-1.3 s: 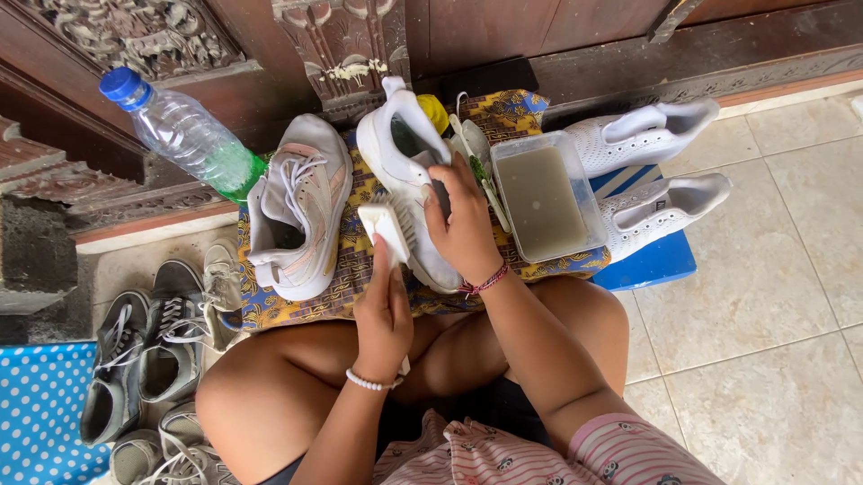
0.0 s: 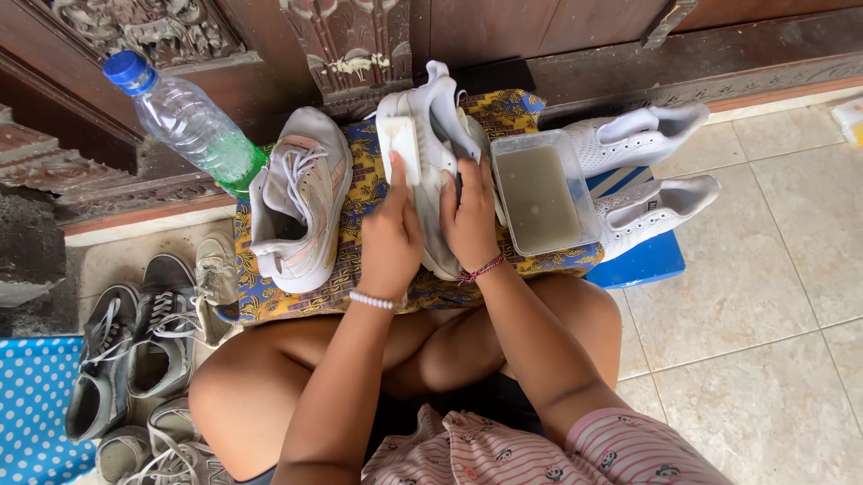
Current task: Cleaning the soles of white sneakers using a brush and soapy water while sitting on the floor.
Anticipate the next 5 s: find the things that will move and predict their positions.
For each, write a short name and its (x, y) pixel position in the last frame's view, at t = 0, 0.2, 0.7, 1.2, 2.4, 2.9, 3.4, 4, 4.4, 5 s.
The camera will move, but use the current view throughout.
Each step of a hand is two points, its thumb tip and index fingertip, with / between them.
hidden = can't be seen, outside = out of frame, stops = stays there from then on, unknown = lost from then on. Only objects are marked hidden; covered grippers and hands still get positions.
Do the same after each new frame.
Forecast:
white scrub brush: (399, 154) (388, 118) (401, 216) (376, 123) (415, 158) (413, 172) (413, 133) (388, 114) (407, 169) (380, 118)
left hand: (404, 203)/(394, 157) (391, 166)/(382, 121) (405, 262)/(399, 222) (377, 171)/(369, 128) (410, 205)/(412, 162) (410, 221)/(407, 175) (403, 186)/(410, 139) (383, 164)/(382, 119) (405, 215)/(405, 174) (385, 167)/(374, 119)
right hand: (450, 176)/(453, 168) (449, 177)/(453, 172) (455, 182)/(456, 183) (470, 177)/(465, 179) (456, 165)/(449, 157) (450, 170)/(445, 152) (461, 164)/(452, 150) (447, 175)/(443, 151) (451, 172)/(446, 155) (442, 182)/(438, 157)

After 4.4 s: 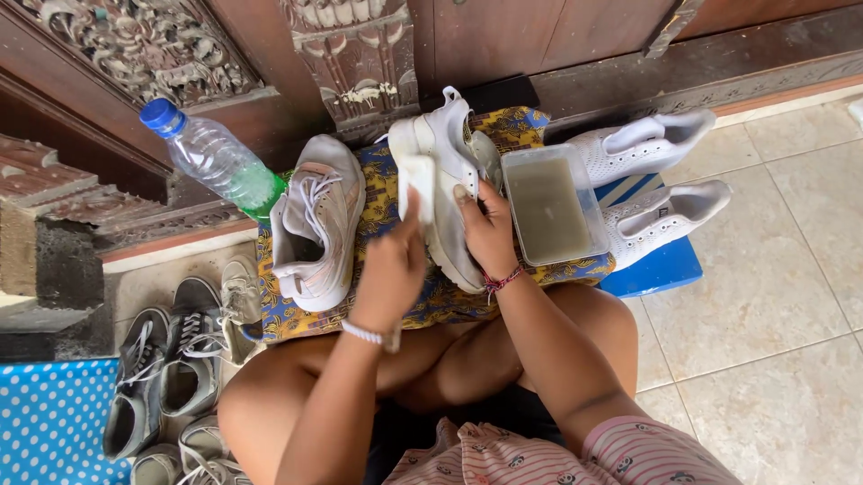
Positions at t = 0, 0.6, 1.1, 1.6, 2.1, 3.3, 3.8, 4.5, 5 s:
white scrub brush: (415, 190) (388, 145) (410, 233) (381, 118) (424, 234) (405, 184) (404, 209) (384, 187) (406, 274)
white chunky-soled sneaker: (446, 189) (441, 198) (437, 196) (437, 201) (439, 191) (437, 199) (422, 190) (424, 200) (413, 204)
left hand: (415, 234)/(414, 195) (395, 190)/(383, 146) (405, 276)/(407, 236) (383, 160)/(377, 117) (422, 278)/(421, 231) (411, 233)/(401, 183) (409, 255)/(403, 207) (388, 231)/(380, 188) (404, 318)/(404, 273)
right hand: (458, 191)/(453, 175) (450, 201)/(445, 178) (451, 201)/(446, 179) (449, 204)/(446, 181) (456, 203)/(447, 178) (449, 197)/(444, 172) (424, 179)/(426, 174) (428, 185)/(434, 185) (419, 190)/(429, 189)

